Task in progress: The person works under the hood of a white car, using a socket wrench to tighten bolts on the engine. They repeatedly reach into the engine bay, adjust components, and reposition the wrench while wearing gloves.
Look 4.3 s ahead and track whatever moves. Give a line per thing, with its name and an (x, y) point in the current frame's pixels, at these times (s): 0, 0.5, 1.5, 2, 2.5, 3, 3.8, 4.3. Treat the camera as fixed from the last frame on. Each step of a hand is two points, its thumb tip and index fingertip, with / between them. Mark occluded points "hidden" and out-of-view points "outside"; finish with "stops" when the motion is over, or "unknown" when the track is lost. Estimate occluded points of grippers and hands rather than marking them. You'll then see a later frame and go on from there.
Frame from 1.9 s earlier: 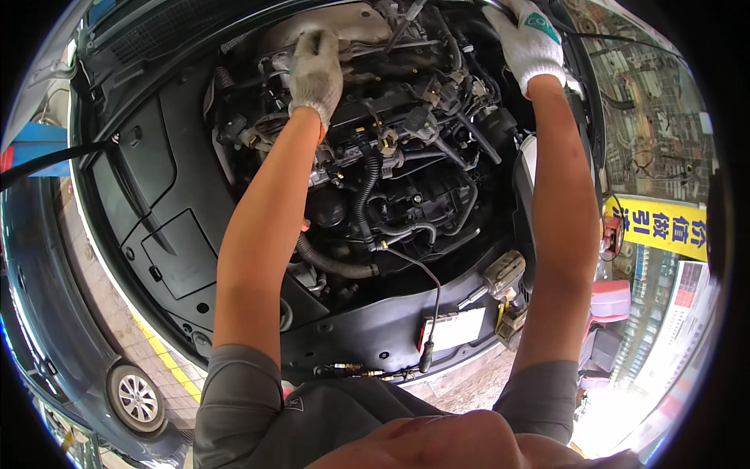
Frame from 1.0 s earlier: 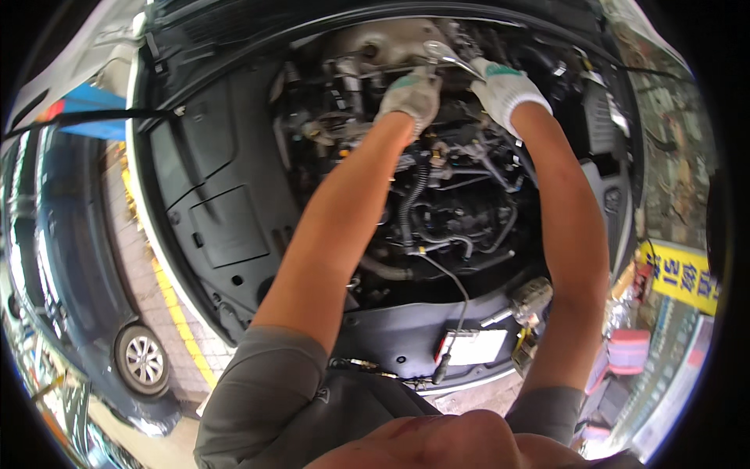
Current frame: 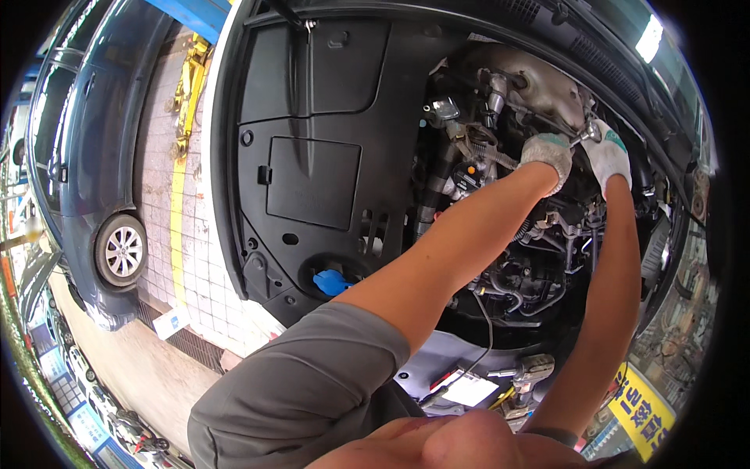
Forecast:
chrome ratchet wrench: (599, 132) (605, 124) (590, 133) (602, 166) (605, 164) (605, 168) (621, 167) (605, 174)
left hand: (566, 156)/(556, 153) (581, 148)/(572, 135) (551, 148)/(558, 135) (554, 146)/(552, 130) (555, 145)/(554, 131) (562, 138)/(547, 129) (571, 146)/(553, 135) (558, 146)/(549, 129)
right hand: (584, 132)/(588, 126) (604, 130)/(604, 112) (586, 160)/(580, 144) (598, 183)/(595, 181) (608, 187)/(615, 170) (604, 189)/(606, 173) (626, 175)/(631, 165) (603, 195)/(601, 189)

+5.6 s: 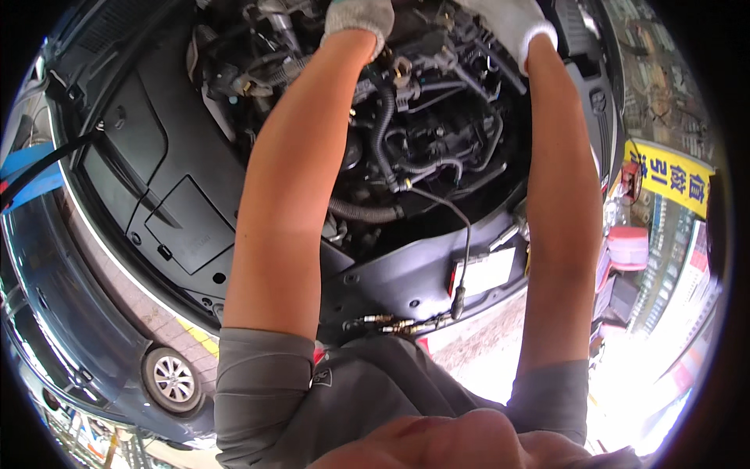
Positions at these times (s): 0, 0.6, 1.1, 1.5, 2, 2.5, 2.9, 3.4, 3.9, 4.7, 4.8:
chrome ratchet wrench: hidden hidden (621, 271) (491, 390) (526, 375) (578, 330) (595, 306) (591, 278) (585, 251) (578, 246) (578, 246)
long extension bar with socket: hidden hidden (604, 186) (472, 344) (495, 351) (569, 289) (579, 246) (549, 209) (522, 184) (509, 184) (509, 184)
black ignition coil: hidden hidden hidden hidden hidden hidden (378, 65) outside outside (322, 12) (336, 14)
left hand: (371, 3)/outside outside (563, 141)/(604, 124) (488, 382)/(509, 373) (521, 359)/(538, 351) (455, 221)/(451, 199) (396, 113)/(392, 83) outside outside outside outside
right hand: outside outside (635, 279)/(596, 235) (476, 393)/(486, 375) (535, 364)/(542, 345) (589, 317)/(592, 300) (607, 296)/(608, 278) (604, 267)/(600, 247) (597, 241)/(592, 224) (581, 233)/(578, 216) (583, 233)/(580, 216)

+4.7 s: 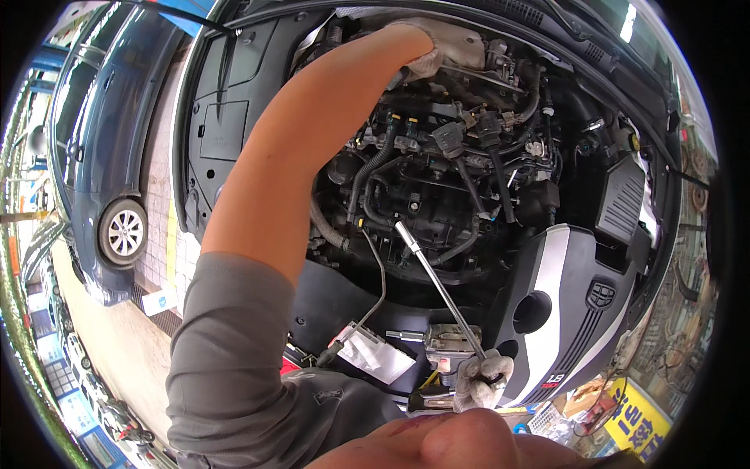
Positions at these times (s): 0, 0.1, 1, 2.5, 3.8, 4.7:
chrome ratchet wrench: (462, 395) (461, 395) (458, 394) hidden (462, 398) (450, 412)
long extension bar with socket: (442, 291) (441, 290) (437, 288) (433, 323) (425, 301) (417, 305)
black ignition coil: (410, 70) (418, 78) (435, 75) (450, 100) (438, 86) hidden
left hand: (449, 47)/(455, 28) (459, 49)/(464, 31) (444, 65)/(452, 52) (445, 77)/(447, 72) (423, 90)/(431, 83) (338, 56)/(314, 54)
right hand: (473, 385)/(487, 372) (475, 386)/(489, 373) (475, 391)/(485, 374) (469, 408)/(472, 398) (473, 396)/(487, 381) (465, 407)/(484, 390)

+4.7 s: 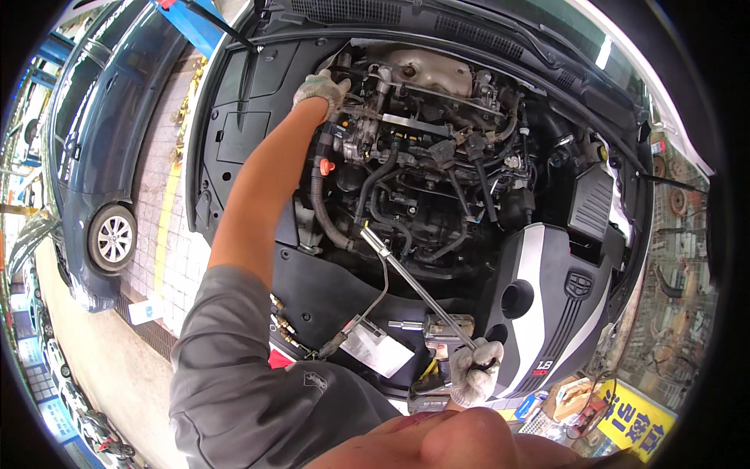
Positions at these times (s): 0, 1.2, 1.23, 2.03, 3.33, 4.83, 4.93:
chrome ratchet wrench: (455, 385) (462, 353) (462, 350) (458, 345) (560, 108) (528, 116) (531, 119)
long extension bar with socket: (418, 290) (399, 291) (399, 289) (398, 280) (491, 96) (484, 103) (484, 105)
black ignition coil: (333, 84) (365, 98) (365, 98) (394, 89) hidden hidden hidden
left hand: (348, 81)/(325, 78) (372, 105)/(379, 87) (371, 107)/(378, 89) (384, 102)/(385, 99) (487, 116)/(484, 114) (461, 125)/(476, 114) (463, 126)/(481, 117)
right hand: (468, 377)/(482, 362) (446, 369)/(459, 353) (445, 365)/(458, 351) (443, 356)/(456, 341) (509, 67)/(515, 69) (497, 72)/(490, 78) (505, 67)/(497, 74)

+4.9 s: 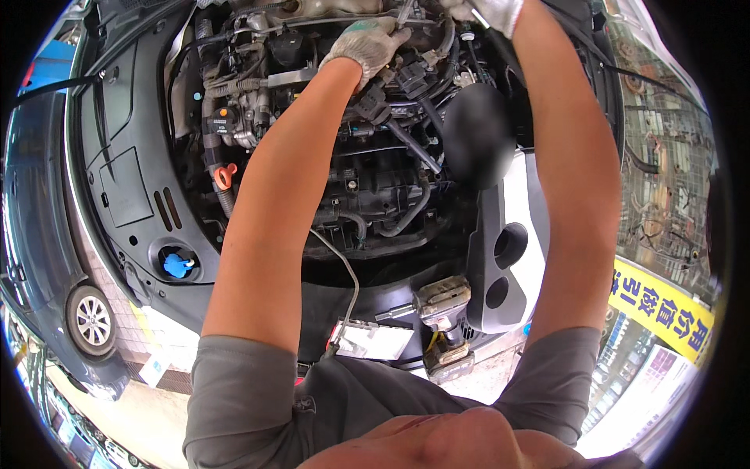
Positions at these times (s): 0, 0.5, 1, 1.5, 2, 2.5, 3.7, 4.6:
chrome ratchet wrench: (483, 21) (380, 182) (404, 189) stops
long extension bar with socket: (404, 15) (400, 12) (399, 16) (413, 16) (413, 10) (407, 7) (405, 11) outside
left hand: (381, 48)/(401, 30) (389, 43)/(400, 29) (402, 37)/(395, 32) (392, 34)/(378, 15) (232, 249)/(202, 232) (235, 243)/(203, 228) (235, 246)/(202, 231) (236, 240)/(203, 224)
right hand: outside (379, 191)/(361, 184) (405, 34)/(400, 21) outside outside outside outside outside

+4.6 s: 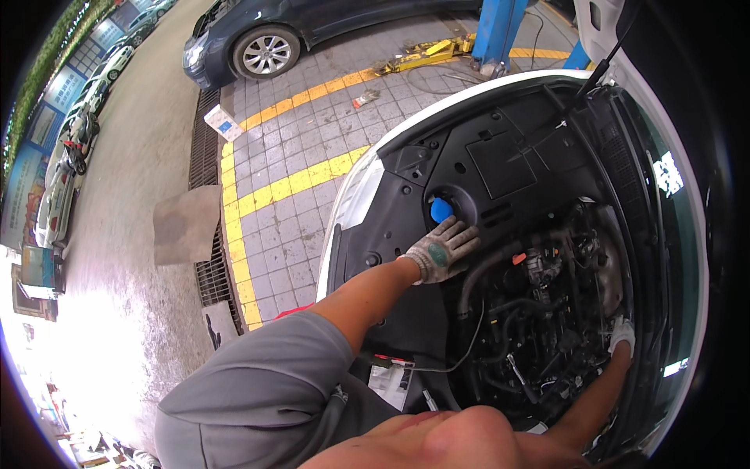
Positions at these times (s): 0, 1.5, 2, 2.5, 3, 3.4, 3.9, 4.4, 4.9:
long extension bar with socket: (606, 332) (598, 329) (598, 327) (596, 329) (591, 319) (600, 335) (596, 322) (599, 314) (599, 314)
left hand: (465, 266)/(478, 238) (457, 261)/(472, 236) (457, 262)/(472, 236) (459, 263)/(473, 237) (456, 264)/(466, 237) (463, 267)/(474, 238) (456, 260)/(469, 233) (456, 256)/(468, 231) (588, 319)/(606, 325)
right hand: (612, 329)/(616, 322) (609, 323)/(610, 323) (608, 327)/(614, 321) (612, 322)/(613, 325) (606, 316)/(610, 309) (610, 325)/(614, 319) (606, 323)/(614, 315) (574, 399)/(574, 396) (543, 387)/(551, 397)

